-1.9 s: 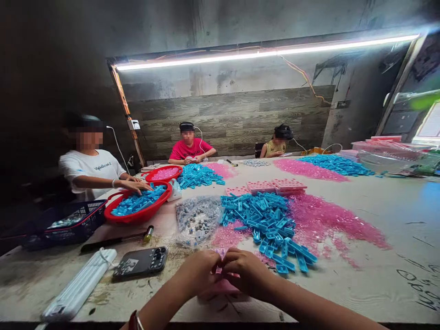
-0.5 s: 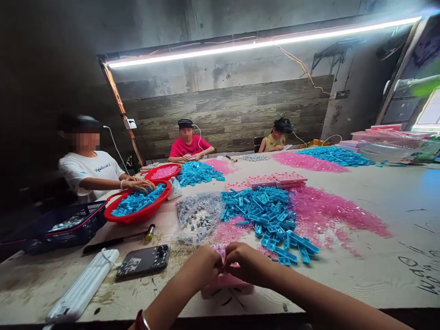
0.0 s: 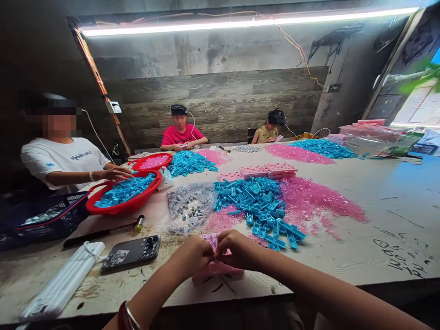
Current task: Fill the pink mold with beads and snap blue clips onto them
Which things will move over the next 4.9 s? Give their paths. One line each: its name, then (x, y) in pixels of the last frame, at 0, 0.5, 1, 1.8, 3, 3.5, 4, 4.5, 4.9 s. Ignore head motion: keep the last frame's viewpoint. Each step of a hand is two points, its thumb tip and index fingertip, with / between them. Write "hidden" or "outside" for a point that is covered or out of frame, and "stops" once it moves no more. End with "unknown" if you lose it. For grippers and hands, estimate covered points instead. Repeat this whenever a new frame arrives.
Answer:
pink plastic mold: (217, 259) (218, 259) (218, 259) (218, 260) (217, 259) (214, 259) (217, 257) (219, 249) (222, 248)
left hand: (211, 257)/(213, 266) (213, 257)/(211, 265) (212, 257)/(216, 263) (210, 260)/(215, 265) (214, 259)/(212, 267) (214, 257)/(212, 267) (217, 259)/(220, 244) (220, 261)/(221, 228) (221, 262)/(228, 230)
right hand: (222, 257)/(220, 264) (221, 257)/(218, 263) (221, 258)/(219, 264) (218, 257)/(217, 262) (220, 256)/(220, 264) (221, 255)/(217, 258) (226, 257)/(219, 261) (227, 252)/(225, 231) (223, 255)/(227, 236)

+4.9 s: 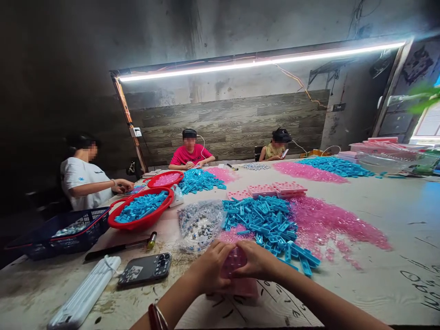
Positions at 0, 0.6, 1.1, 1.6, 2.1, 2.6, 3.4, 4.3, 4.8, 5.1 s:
pink plastic mold: (232, 270) (234, 273) (234, 273) (229, 280) (225, 278) (223, 277) (222, 278) (228, 273) stops
left hand: (231, 285)/(238, 250) (234, 292)/(237, 246) (232, 291)/(232, 249) (225, 301)/(225, 257) (222, 294)/(221, 257) (193, 240)/(200, 241) (215, 246)/(222, 246) (227, 279)/(236, 284) (227, 279)/(234, 285) (228, 277)/(232, 285)
right hand: (234, 277)/(237, 257) (236, 283)/(238, 259) (235, 286)/(239, 259) (250, 251)/(248, 234) (264, 259)/(253, 253) (258, 263)/(248, 263) (252, 295)/(244, 290) stops

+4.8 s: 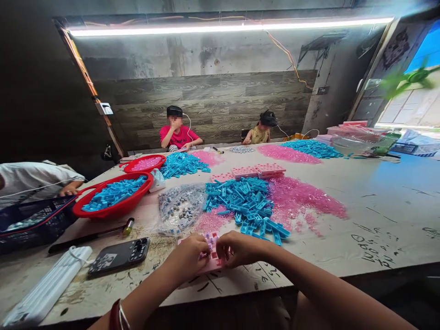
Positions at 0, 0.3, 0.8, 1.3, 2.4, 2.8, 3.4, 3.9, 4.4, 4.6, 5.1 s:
pink plastic mold: (208, 254) (206, 253) (207, 254) (207, 253) (204, 257) (204, 259) (205, 262) (206, 260) stops
left hand: (204, 257)/(211, 262) (205, 255)/(209, 262) (207, 250)/(211, 258) (207, 251)/(210, 258) (202, 256)/(205, 253) (207, 253)/(206, 254) (206, 256)/(208, 254) (207, 255)/(208, 255) (207, 255)/(208, 254) (207, 254)/(209, 254) (207, 254)/(211, 258)
right hand: (229, 268)/(222, 263) (228, 267)/(222, 262) (228, 266)/(222, 262) (228, 264)/(222, 261) (214, 255)/(208, 255) (211, 257)/(208, 260) (211, 257)/(209, 264) (212, 257)/(208, 263) (211, 257)/(209, 264) (211, 257)/(209, 264) (208, 256)/(211, 265)

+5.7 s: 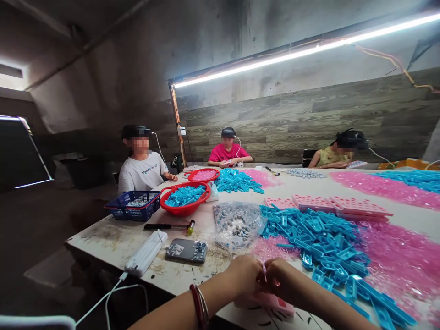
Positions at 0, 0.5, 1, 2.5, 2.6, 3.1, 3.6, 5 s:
left hand: (266, 290)/(267, 289) (265, 287)/(265, 282) (222, 237)/(228, 236) (228, 241)/(234, 240) stops
right hand: (263, 286)/(271, 297) (269, 286)/(270, 295) (341, 298)/(309, 273) (322, 303)/(305, 295) (323, 304)/(305, 295) (312, 294)/(304, 294) (312, 295)/(305, 294) (316, 298)/(305, 297)

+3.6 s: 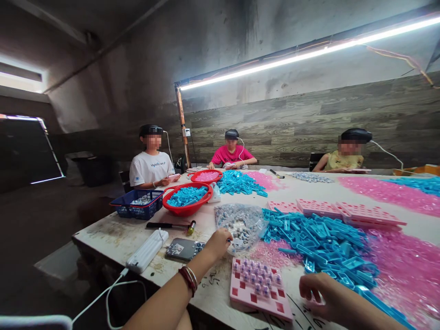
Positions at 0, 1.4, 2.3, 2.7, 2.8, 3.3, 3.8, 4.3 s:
small gray-white bead: (230, 241) (230, 241) (230, 241) (230, 241) (230, 241) (270, 267) hidden hidden
left hand: (228, 243)/(233, 243) (227, 243)/(234, 243) (227, 243)/(234, 243) (228, 242)/(234, 244) (229, 241)/(234, 243) (267, 269)/(275, 272) (273, 296)/(284, 296) (276, 301)/(272, 299)
right hand: (313, 304)/(306, 303) (317, 308)/(305, 306) (322, 311)/(309, 310) (320, 308)/(308, 310) (319, 307)/(309, 311) (320, 310)/(309, 312) (322, 309)/(310, 313) (322, 307)/(308, 310)

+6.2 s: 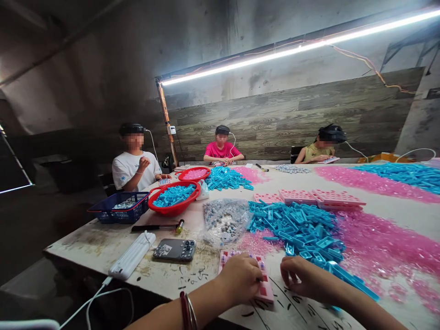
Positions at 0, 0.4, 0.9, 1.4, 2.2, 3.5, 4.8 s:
right hand: (298, 285)/(287, 290) (298, 285)/(288, 289) (299, 285)/(288, 290) (298, 284)/(287, 289) (299, 286)/(288, 289) (297, 285)/(288, 290) (295, 285)/(282, 283)

